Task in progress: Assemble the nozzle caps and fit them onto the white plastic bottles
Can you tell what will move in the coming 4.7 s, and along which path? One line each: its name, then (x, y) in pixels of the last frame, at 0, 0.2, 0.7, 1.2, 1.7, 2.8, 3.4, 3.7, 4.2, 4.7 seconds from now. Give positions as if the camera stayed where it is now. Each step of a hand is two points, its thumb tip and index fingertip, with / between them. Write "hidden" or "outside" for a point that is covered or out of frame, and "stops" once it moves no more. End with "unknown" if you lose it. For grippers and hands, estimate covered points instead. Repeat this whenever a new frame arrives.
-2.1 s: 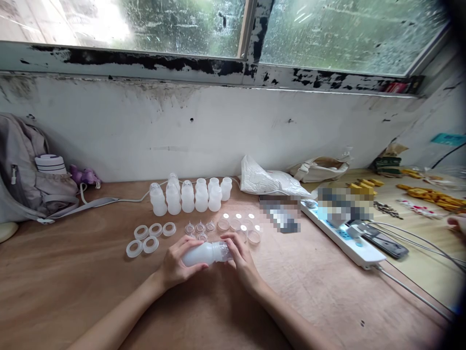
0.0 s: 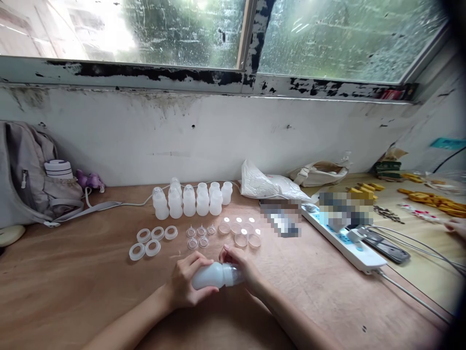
white plastic bottle with nozzle: (214, 276) (212, 265) (210, 180) (188, 185) stops
white screw ring: (153, 248) (153, 248) (153, 248) (153, 248) (153, 248) (173, 250) (203, 251) (204, 253) stops
clear silicone nozzle: (204, 242) (204, 242) (204, 242) (204, 242) (204, 242) (205, 244) (208, 251) stops
clear dome cap: (237, 275) (235, 261) (232, 169) (189, 173) (189, 176) stops
left hand: (215, 291)/(214, 264) (213, 277)/(210, 254) (177, 261)/(180, 248) (169, 263)/(177, 260) (167, 261)/(175, 259) (175, 256)/(176, 241) (208, 252)/(207, 242) (209, 255)/(206, 243) (205, 249)/(204, 244) (204, 250)/(207, 250)
right hand: (225, 243)/(224, 262) (227, 240)/(229, 253) (227, 167)/(229, 163) (185, 174)/(186, 170) (184, 178)/(185, 176) (209, 248)/(206, 242) (213, 256)/(206, 244) (213, 259)/(206, 244) (208, 245)/(208, 244) (208, 249)/(209, 251)

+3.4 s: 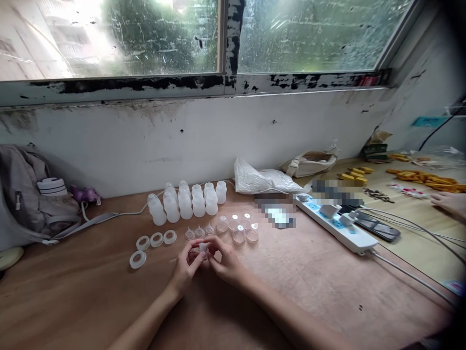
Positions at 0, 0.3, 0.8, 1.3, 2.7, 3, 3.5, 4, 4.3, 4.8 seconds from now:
clear silicone nozzle: (206, 252) (206, 255) (205, 252) (205, 255) (203, 258) (202, 257) (204, 262) (204, 261) (202, 256) (203, 260)
left hand: (205, 253)/(204, 242) (206, 255)/(203, 244) (202, 250)/(201, 245) (201, 251)/(205, 251) (201, 255)/(198, 257) (201, 253)/(200, 256) (201, 258)/(199, 264) (202, 260)/(199, 265) (200, 253)/(198, 258) (202, 254)/(201, 255)
right hand: (211, 256)/(202, 244) (210, 258)/(203, 244) (205, 246)/(205, 245) (205, 250)/(207, 251) (203, 256)/(201, 253) (205, 254)/(200, 252) (207, 258)/(201, 260) (208, 258)/(201, 258) (204, 253)/(200, 248) (205, 253)/(198, 251)

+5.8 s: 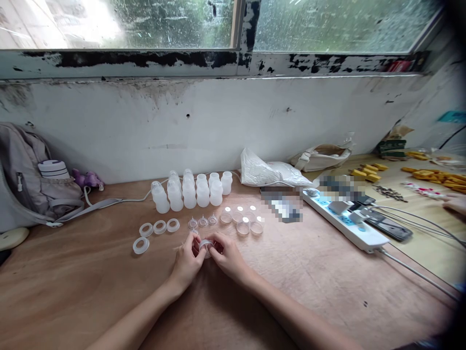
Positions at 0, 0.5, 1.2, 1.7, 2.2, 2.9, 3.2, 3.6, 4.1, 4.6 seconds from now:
white plastic bottle: (202, 180) (202, 180) (202, 180) (202, 180) (202, 180) (202, 180) (200, 180) (201, 158) (218, 241) (210, 237)
white screw ring: (205, 247) (200, 246) (206, 244) (197, 241) (202, 244) (196, 241) (195, 243) (194, 246) (196, 237) (192, 232)
clear silicone nozzle: (206, 250) (202, 246) (208, 243) (201, 239) (206, 243) (197, 240) (197, 242) (195, 244) (196, 235) (190, 230)
left hand: (205, 246)/(202, 245) (202, 245)/(199, 243) (202, 240)/(207, 232) (204, 240)/(202, 237) (212, 248)/(205, 237) (190, 231)/(199, 232) (190, 231)/(201, 235) (190, 233)/(199, 241) (190, 232)/(197, 233) (186, 228)/(193, 229)
right hand: (212, 248)/(205, 246) (206, 249)/(201, 241) (212, 233)/(213, 236) (228, 220)/(228, 218) (211, 239)/(209, 243) (199, 173)/(202, 171) (196, 177)/(203, 174) (207, 153)/(211, 147) (216, 226)/(221, 220) (208, 249)/(212, 228)

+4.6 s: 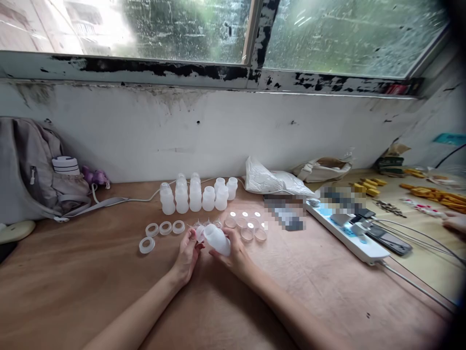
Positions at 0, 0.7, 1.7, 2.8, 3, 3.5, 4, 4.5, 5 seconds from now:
white plastic bottle: (217, 240) (220, 243) (223, 242) (220, 248) (219, 248) (220, 249) (222, 250) stops
left hand: (195, 230)/(200, 231) (201, 234)/(200, 230) (201, 235)/(199, 230) (199, 235)/(202, 228) (200, 235)/(199, 226) (200, 234)/(199, 229) (202, 236)/(202, 229) (206, 241)/(204, 234) (205, 240)/(205, 227)
right hand: (214, 252)/(218, 232) (225, 253)/(224, 238) (226, 251)/(223, 234) (220, 246)/(217, 248) (220, 246)/(217, 248) (220, 247)/(217, 248) (225, 239)/(218, 246) (226, 239)/(215, 249) (226, 238)/(215, 248)

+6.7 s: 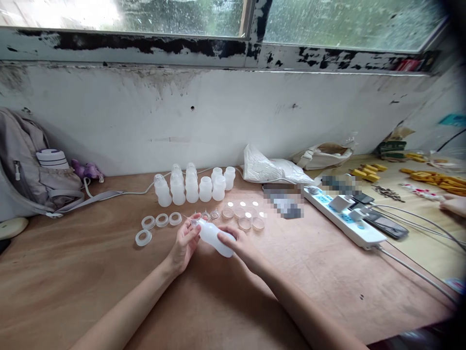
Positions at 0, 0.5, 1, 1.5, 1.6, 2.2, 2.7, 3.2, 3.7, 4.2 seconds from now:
white plastic bottle: (216, 239) (209, 256) (214, 275) (206, 243) (200, 243) (203, 248) (203, 235) (206, 235) (207, 238) (212, 255)
white screw ring: (199, 226) (193, 242) (195, 250) (205, 220) (204, 220) (215, 237) (214, 230) (217, 232) (219, 235) (225, 256)
clear silicone nozzle: (194, 223) (188, 238) (189, 242) (205, 211) (204, 210) (221, 232) (221, 227) hidden hidden hidden
clear dome cap: (245, 223) (245, 223) (245, 223) (245, 223) (245, 223) (247, 214) (230, 223) (226, 230) (227, 232) (237, 257)
left hand: (201, 226)/(200, 217) (209, 238)/(203, 232) (214, 246)/(208, 243) (202, 219)/(205, 220) (198, 216)/(205, 221) (218, 253)/(214, 234) (212, 244)/(209, 227) (212, 246)/(210, 227) (213, 250)/(212, 231) (215, 271)/(220, 249)
right hand: (218, 235)/(214, 232) (206, 274)/(202, 259) (218, 283)/(203, 285) (216, 237)/(209, 232) (228, 224)/(222, 224) (245, 212)/(244, 208) (237, 220)/(231, 211) (233, 230)/(233, 228) (236, 227)/(231, 222) (229, 222)/(219, 243)

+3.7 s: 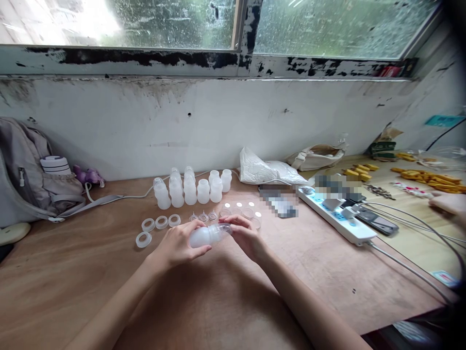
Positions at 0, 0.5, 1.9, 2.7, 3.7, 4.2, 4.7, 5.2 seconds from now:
white plastic bottle: (204, 236) (209, 253) (205, 242) (207, 154) (201, 177) stops
white screw ring: (215, 233) (221, 253) (214, 234) (216, 141) (203, 171) stops
clear dome cap: (223, 230) (232, 254) (216, 232) (219, 137) (203, 168) stops
white screw ring: (174, 221) (174, 221) (174, 221) (174, 221) (174, 221) (174, 221) (179, 234) (184, 240)
left hand: (210, 248)/(209, 230) (212, 268)/(216, 247) (213, 252)/(204, 233) (189, 246)/(191, 237) (175, 241)/(183, 235) (175, 239)/(180, 229) (180, 239)/(179, 234) (189, 245)/(182, 229)
right hand: (231, 225)/(227, 222) (225, 222)/(216, 242) (220, 227)/(218, 225) (211, 140)/(217, 134) (200, 172)/(200, 166) (202, 193)/(197, 193) (199, 232)/(196, 229) (202, 235)/(198, 233)

